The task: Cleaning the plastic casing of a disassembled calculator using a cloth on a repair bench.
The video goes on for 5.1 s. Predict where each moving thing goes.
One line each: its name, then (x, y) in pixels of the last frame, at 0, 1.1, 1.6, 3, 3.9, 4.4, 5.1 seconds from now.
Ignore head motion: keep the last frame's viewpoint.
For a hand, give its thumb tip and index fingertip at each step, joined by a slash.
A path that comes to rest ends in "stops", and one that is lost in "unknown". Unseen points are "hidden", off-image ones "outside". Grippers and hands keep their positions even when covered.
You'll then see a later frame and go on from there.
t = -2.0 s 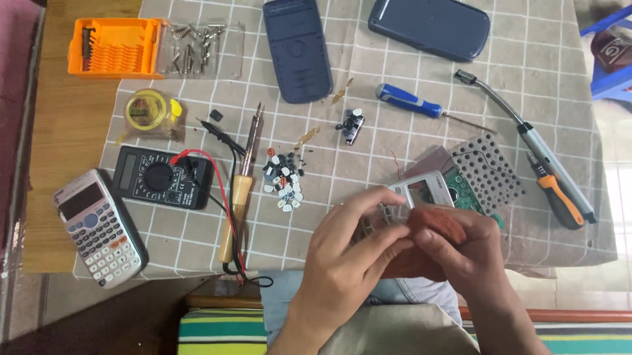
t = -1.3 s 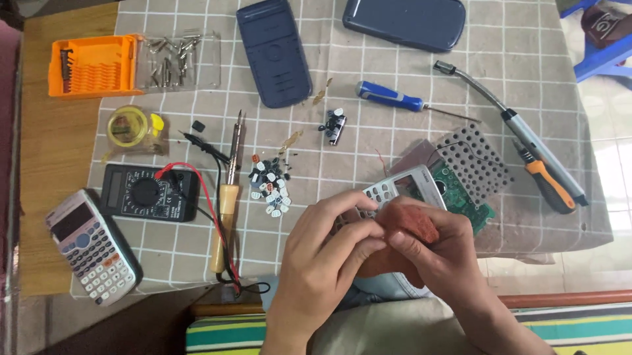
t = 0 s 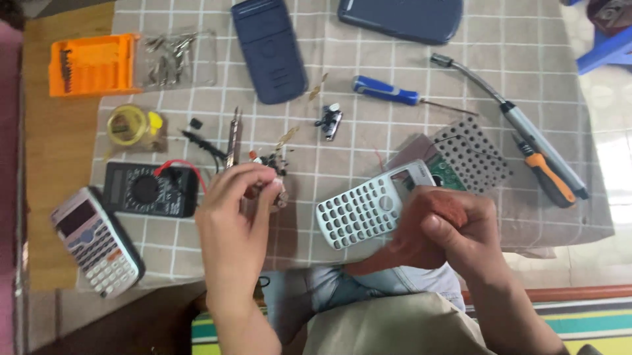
red-brown cleaning cloth: (420, 232) (393, 228) (410, 224) (391, 230) (405, 222) (409, 230) (411, 224)
left hand: (276, 180)/(278, 181) (346, 186)/(368, 162) (297, 185)/(300, 166) (341, 207)/(354, 189) (345, 188)/(354, 183) (345, 191)/(356, 184) (376, 235)/(379, 218)
right hand: (424, 217)/(402, 240) (410, 202)/(379, 216) (429, 193)/(406, 196) (382, 222)/(371, 225) (403, 194)/(395, 205) (414, 222)/(402, 216) (409, 218)/(395, 202)

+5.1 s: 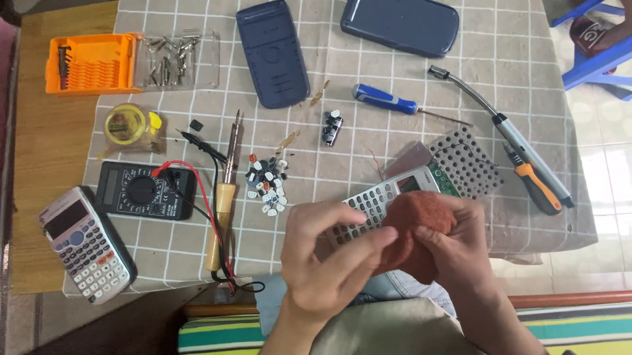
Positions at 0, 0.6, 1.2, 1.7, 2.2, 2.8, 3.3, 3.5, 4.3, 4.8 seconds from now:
red-brown cleaning cloth: (413, 232) (411, 230) (395, 236) (418, 229) (415, 235) (401, 235) (392, 234) (391, 240) (402, 243) (418, 242)
left hand: (381, 242)/(384, 225) (392, 229)/(402, 218) (280, 181)/(277, 179) (269, 159)/(278, 143) (318, 147)/(315, 142) (313, 136)/(315, 141) (368, 210)/(369, 196) (367, 237)/(369, 221) (345, 218)/(346, 213) (350, 215)/(351, 213)
right hand: (411, 226)/(396, 210) (406, 226)/(391, 214) (403, 219)/(396, 227) (439, 204)/(426, 207) (428, 213)/(414, 220) (413, 213)/(403, 222) (412, 213)/(396, 220) (391, 232)/(381, 215) (403, 240)/(395, 211) (419, 208)/(401, 238)

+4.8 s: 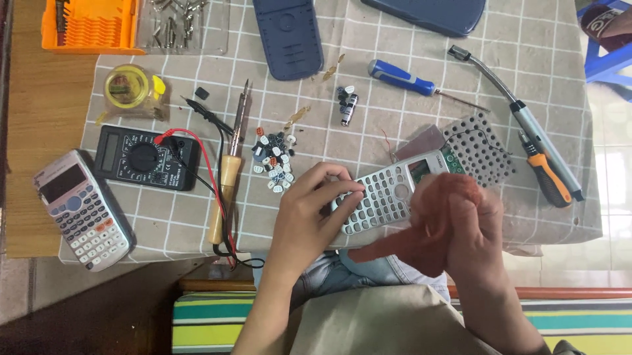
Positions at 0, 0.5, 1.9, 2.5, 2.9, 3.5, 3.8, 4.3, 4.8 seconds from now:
red-brown cleaning cloth: (434, 222) (422, 224) (417, 220) (407, 219) (397, 224) (410, 227) (418, 231) (414, 219) (407, 219)
left hand: (364, 192)/(365, 190) (363, 194)/(365, 192) (398, 222)/(399, 209) (399, 226)/(388, 215) (310, 176)/(307, 173) (317, 124)/(323, 117) (323, 120)/(329, 127) (396, 177)/(394, 163) (391, 204)/(402, 199)
right hand: (440, 186)/(416, 218) (403, 208)/(404, 208) (411, 217)/(405, 198) (399, 218)/(395, 201) (397, 215)/(388, 210) (411, 207)/(410, 201) (427, 221)/(419, 209) (431, 193)/(407, 215) (405, 204)/(391, 196)

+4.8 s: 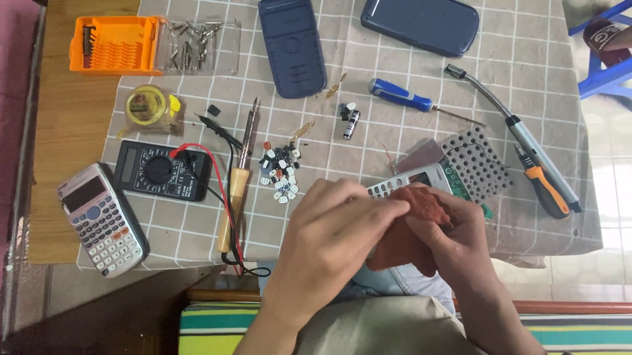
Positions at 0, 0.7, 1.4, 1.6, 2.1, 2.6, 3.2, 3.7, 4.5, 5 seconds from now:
red-brown cleaning cloth: (410, 227) (405, 218) (399, 220) (394, 225) (397, 228) (400, 229) (396, 236) (436, 231) (438, 236) (416, 228)
left hand: (393, 211)/(404, 206) (361, 184)/(369, 177) (377, 201)/(380, 188) (378, 206)/(376, 195) (378, 207)/(375, 204) (372, 205)/(370, 219) (367, 234)/(363, 227) (289, 166)/(286, 165) (326, 123)/(337, 130) (407, 196)/(402, 190)
right hand: (407, 212)/(395, 205) (409, 186)/(399, 208) (399, 192)/(396, 208) (386, 203)/(379, 202) (390, 214)/(388, 206) (373, 228)/(379, 218) (375, 247)/(387, 235) (439, 208)/(439, 205) (439, 218)/(441, 218) (433, 202)/(406, 190)

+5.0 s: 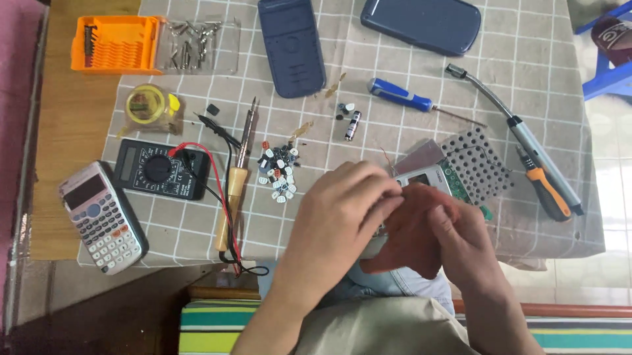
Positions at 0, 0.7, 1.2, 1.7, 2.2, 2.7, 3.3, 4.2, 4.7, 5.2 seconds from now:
red-brown cleaning cloth: (413, 232) (408, 235) (403, 236) (403, 234) (409, 229) (410, 229) (406, 231) (421, 236) (424, 227) (397, 235)
left hand: (402, 200)/(397, 194) (356, 195)/(361, 191) (357, 198)/(362, 192) (361, 198)/(364, 196) (365, 202)/(371, 202) (384, 230)/(391, 221) (385, 218)/(382, 211) (330, 124)/(331, 123) (391, 169)/(389, 157) (375, 222)/(382, 209)
right hand: (429, 206)/(403, 193) (404, 206)/(399, 220) (387, 216)/(396, 230) (387, 214)/(388, 216) (397, 201)/(391, 208) (401, 218)/(389, 216) (415, 202)/(397, 201) (435, 204)/(409, 211) (445, 195)/(423, 192) (382, 211)/(378, 208)

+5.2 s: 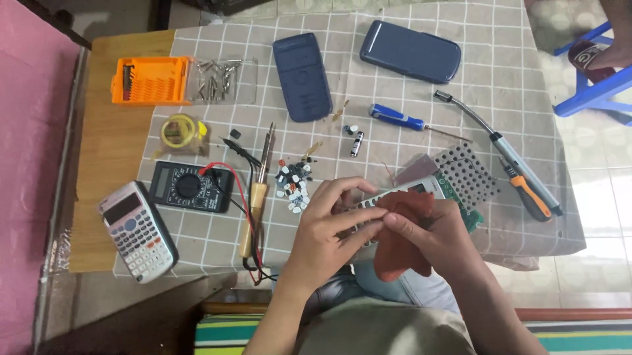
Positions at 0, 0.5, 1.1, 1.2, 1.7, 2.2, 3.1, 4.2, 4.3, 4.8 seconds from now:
red-brown cleaning cloth: (401, 235) (392, 235) (386, 248) (385, 248) (398, 256) (414, 239) (397, 227) (411, 234) (413, 234) (413, 241)
left hand: (384, 220)/(389, 210) (372, 215)/(370, 207) (388, 213)/(382, 219) (389, 216)/(385, 218) (361, 213)/(363, 210) (350, 213)/(351, 210) (383, 195)/(377, 190) (288, 175)/(296, 163) (287, 168)/(296, 159) (341, 127)/(351, 126)
right hand: (387, 215)/(384, 213) (386, 203)/(376, 216) (380, 231)/(378, 215) (384, 229)/(382, 217) (400, 231)/(394, 223) (422, 207)/(409, 228) (404, 200)/(400, 215) (425, 202)/(425, 233) (427, 203)/(429, 236) (424, 237)/(428, 243)

